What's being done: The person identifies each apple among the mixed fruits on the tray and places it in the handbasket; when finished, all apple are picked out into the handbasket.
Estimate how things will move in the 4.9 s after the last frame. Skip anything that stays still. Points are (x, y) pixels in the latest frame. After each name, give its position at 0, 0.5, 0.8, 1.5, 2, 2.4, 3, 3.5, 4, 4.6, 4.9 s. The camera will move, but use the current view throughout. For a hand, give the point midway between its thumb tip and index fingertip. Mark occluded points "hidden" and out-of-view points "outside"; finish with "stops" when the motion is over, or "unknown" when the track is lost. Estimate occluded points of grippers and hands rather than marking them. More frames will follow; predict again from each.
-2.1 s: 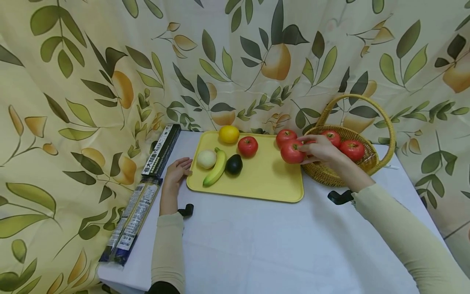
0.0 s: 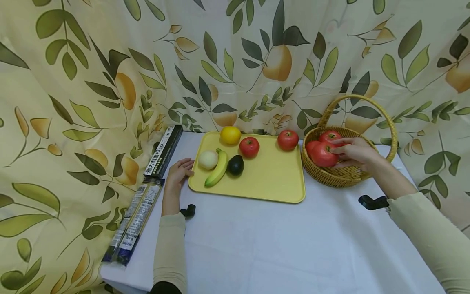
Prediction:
right hand: (338, 147) (340, 149) (337, 150) (332, 152) (331, 151) (330, 152) (334, 144) (327, 137) (313, 133) (304, 129) (301, 128)

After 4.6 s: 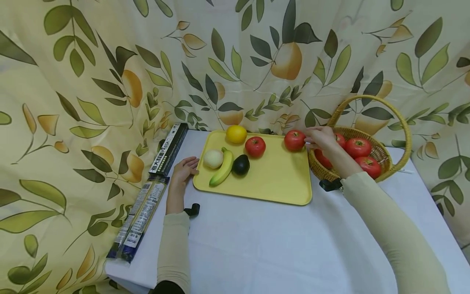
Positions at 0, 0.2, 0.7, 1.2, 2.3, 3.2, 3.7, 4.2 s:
red apple: (295, 140) (295, 140) (294, 141) (289, 142) (277, 154) (284, 147) (291, 146) (299, 148)
right hand: (312, 130) (309, 128) (307, 126) (300, 134) (287, 146) (294, 138) (301, 138) (309, 139)

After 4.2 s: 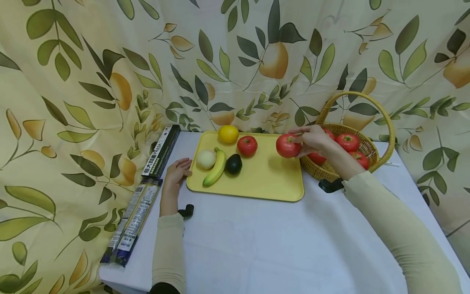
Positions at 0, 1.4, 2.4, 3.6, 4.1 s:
red apple: (289, 145) (317, 150) (334, 157) (335, 164) (333, 165)
right hand: (298, 137) (328, 141) (345, 148) (344, 156) (344, 146)

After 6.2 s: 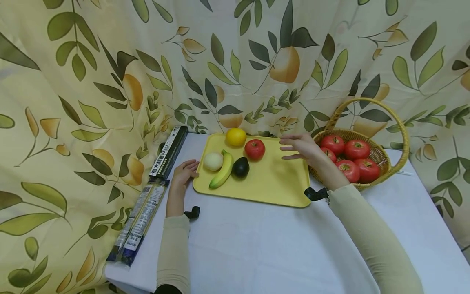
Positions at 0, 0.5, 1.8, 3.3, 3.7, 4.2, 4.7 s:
red apple: (254, 150) (254, 150) (255, 150) (265, 147) (273, 144) (283, 143) (292, 143)
right hand: (289, 139) (275, 140) (267, 143) (279, 140) (287, 137) (296, 136) (306, 135)

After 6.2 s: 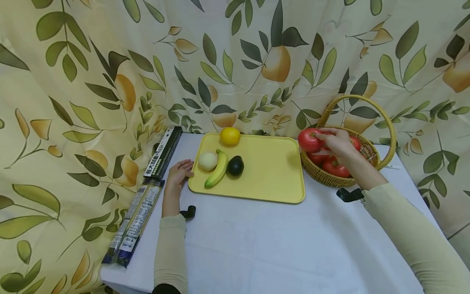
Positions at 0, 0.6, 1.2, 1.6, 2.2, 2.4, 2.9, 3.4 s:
red apple: (311, 140) (319, 141) (325, 142) (328, 142) (336, 141) (338, 142) (340, 145) hidden
right hand: (325, 132) (334, 133) (339, 134) (344, 134) (351, 132) (354, 132) (356, 137) unknown

